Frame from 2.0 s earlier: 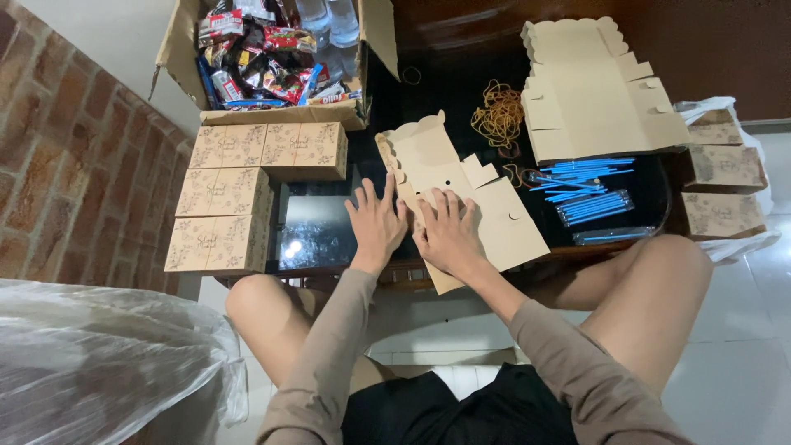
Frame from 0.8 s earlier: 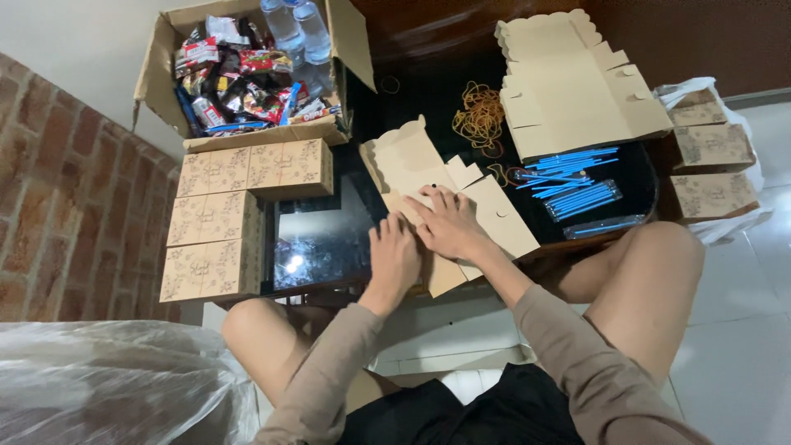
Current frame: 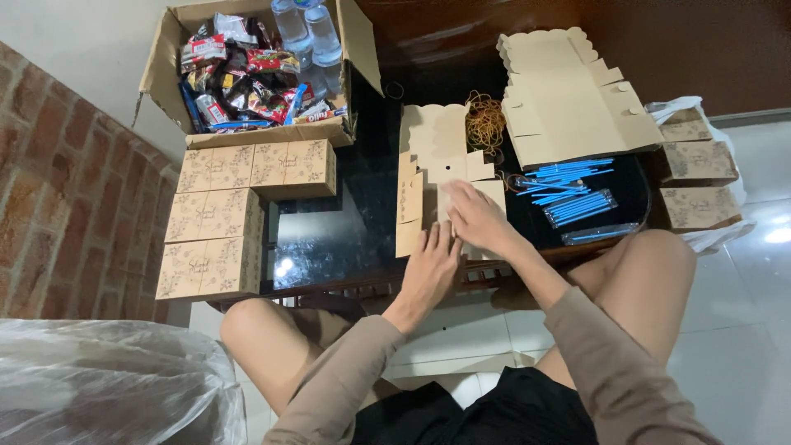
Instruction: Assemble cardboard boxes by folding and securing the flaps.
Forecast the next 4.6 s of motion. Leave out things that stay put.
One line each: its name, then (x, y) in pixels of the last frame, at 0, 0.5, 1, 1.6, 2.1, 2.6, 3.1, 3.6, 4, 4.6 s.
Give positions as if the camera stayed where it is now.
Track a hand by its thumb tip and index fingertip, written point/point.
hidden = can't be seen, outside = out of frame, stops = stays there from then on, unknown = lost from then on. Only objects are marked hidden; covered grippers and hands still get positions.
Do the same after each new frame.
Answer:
brown kraft folding box with scalloped lid: (446, 185) (436, 184) (437, 185) (430, 189) (429, 188) (420, 187) (413, 192) stops
left hand: (464, 254)/(459, 235) (428, 246)/(394, 214) (418, 263)/(431, 234) (430, 241)/(431, 234) (375, 246)/(382, 247) (396, 251)/(393, 249) (439, 255)/(447, 234) (443, 245)/(444, 232) (443, 245)/(448, 227) (441, 242)/(446, 225)
right hand: (449, 209)/(439, 187) (452, 230)/(445, 210) (444, 254)/(445, 227) (459, 244)/(460, 243) (485, 242)/(483, 241) (480, 243)/(476, 239) (476, 247)/(475, 246) (464, 230)/(473, 210) (480, 232)/(471, 219) (476, 204)/(478, 211)

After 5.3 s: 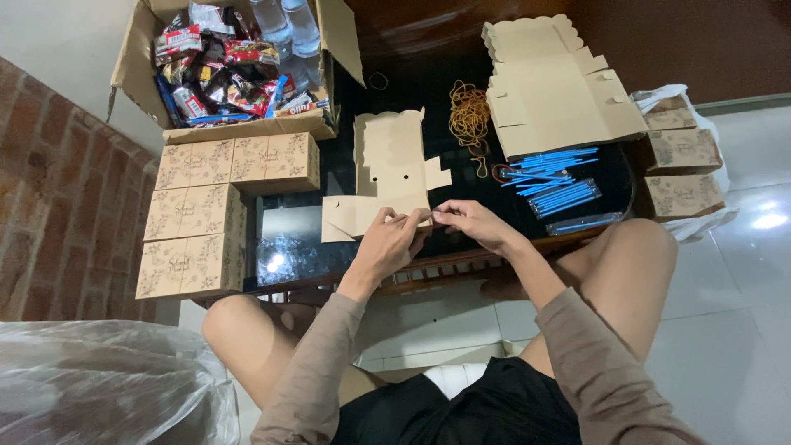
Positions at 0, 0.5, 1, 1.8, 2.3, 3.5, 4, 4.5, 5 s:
right hand: (432, 217)/(428, 221) (433, 217)/(428, 223) (444, 217)/(449, 228) (435, 216)/(439, 227) (433, 212)/(431, 223) stops

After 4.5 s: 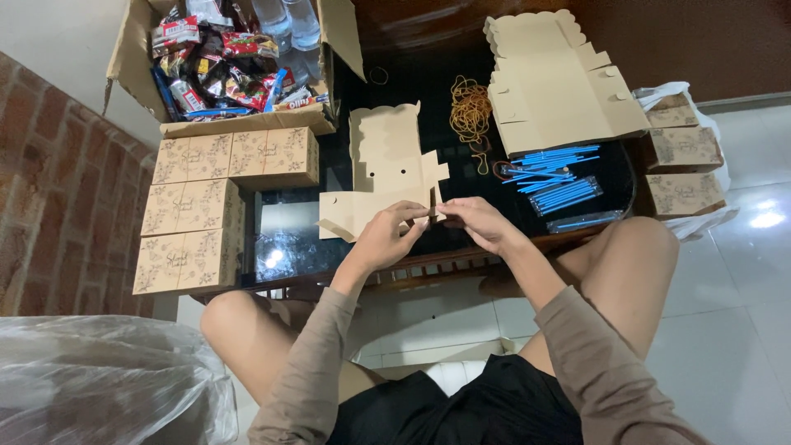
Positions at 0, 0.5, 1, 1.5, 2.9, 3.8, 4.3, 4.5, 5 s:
brown kraft folding box with scalloped lid: (389, 176) (389, 175) (392, 178) (392, 178) (405, 176) (434, 174) stops
left hand: (425, 225)/(430, 212) (423, 221)/(429, 206) (422, 218)/(423, 205) (416, 218)/(417, 205) (383, 238)/(387, 234) (382, 231)/(395, 218) (418, 201)/(410, 199) (422, 206)/(414, 197) (384, 193)/(377, 190)
right hand: (435, 205)/(434, 218) (434, 206)/(432, 216) (425, 219)/(427, 226) (425, 217)/(422, 220) (455, 225)/(454, 208) (422, 226)/(431, 226) (422, 221)/(430, 224) stops

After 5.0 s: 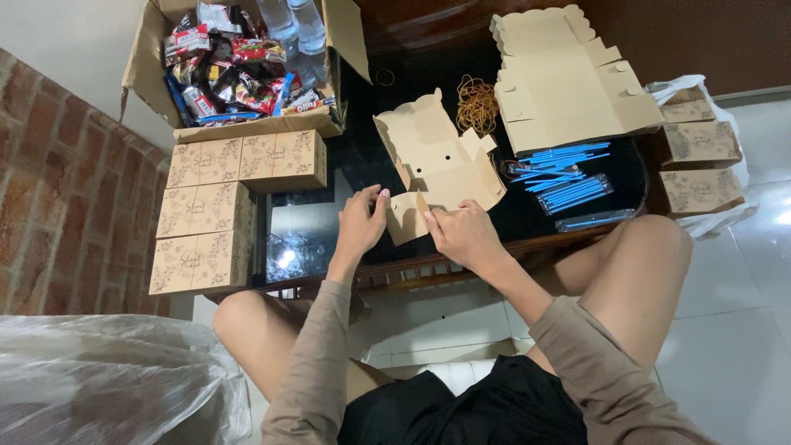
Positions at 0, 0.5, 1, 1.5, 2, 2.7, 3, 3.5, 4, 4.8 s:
left hand: (388, 191)/(381, 188) (420, 211)/(408, 194) (414, 216)/(423, 223) (423, 217)/(423, 227) (425, 219)/(421, 229) (428, 221)/(425, 223) (429, 209)/(425, 223) (421, 208)/(423, 220) (425, 206)/(423, 218) (414, 208)/(411, 207)
right hand: (427, 216)/(435, 224) (424, 217)/(433, 229) (430, 214)/(430, 222) (431, 210)/(435, 222) (433, 212)/(434, 219) (434, 211)/(425, 207) (437, 212)/(424, 211) (429, 211)/(427, 217) (437, 214)/(437, 230) (415, 236)/(427, 255)

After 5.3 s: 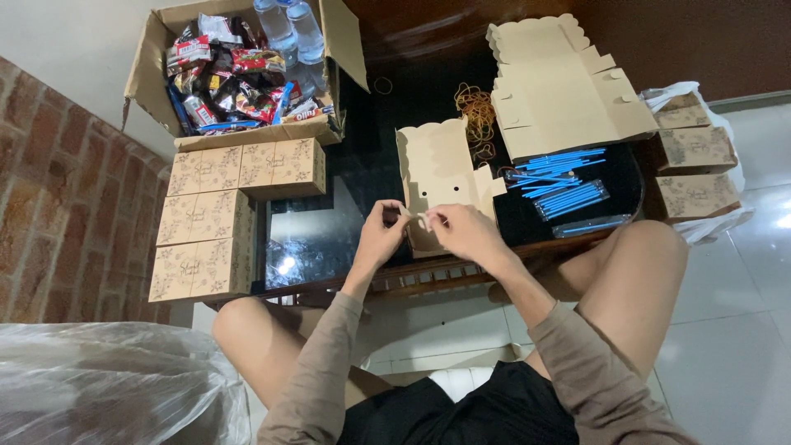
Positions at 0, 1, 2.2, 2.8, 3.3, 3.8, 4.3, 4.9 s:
brown kraft folding box with scalloped lid: (441, 192) (443, 206) (423, 201) stops
left hand: (409, 216)/(402, 209) (407, 218)/(408, 199) (393, 213)/(391, 224) (392, 213)/(392, 220) (399, 215)/(394, 220) (401, 215)/(396, 217) (401, 216)/(396, 215) (396, 211)/(401, 197)
right hand: (433, 220)/(426, 222) (439, 242)/(420, 223) (491, 207)/(481, 202) (482, 217)/(465, 213) (470, 216)/(463, 219) (464, 213)/(458, 193) (466, 211)/(458, 187) (477, 203)/(453, 186)

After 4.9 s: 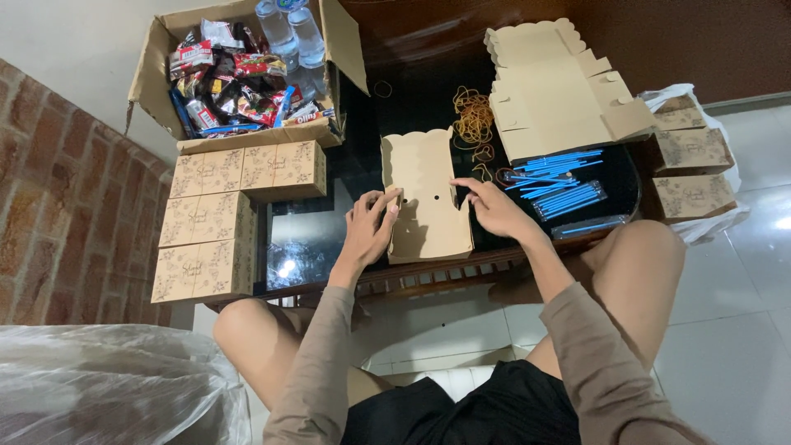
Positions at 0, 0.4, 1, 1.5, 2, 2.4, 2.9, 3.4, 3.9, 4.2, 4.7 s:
brown kraft folding box with scalloped lid: (423, 199) (423, 199) (425, 202) (426, 201) (426, 203) (422, 203) (391, 209) stops
left hand: (395, 207)/(400, 194) (396, 206)/(399, 195) (396, 207)/(383, 192) (393, 206)/(378, 187) (392, 211)/(378, 188) (385, 218)/(389, 212) (427, 215)/(431, 212) (424, 219)/(428, 220) stops
right hand: (475, 199)/(451, 183) (474, 199)/(452, 188) (475, 191)/(474, 178) (462, 189)/(473, 177) (460, 202)/(467, 187) (459, 209)/(466, 224) (429, 212)/(439, 227) (427, 217)/(434, 228) (431, 220)/(426, 227) (426, 216)/(422, 226) (430, 220)/(428, 230)

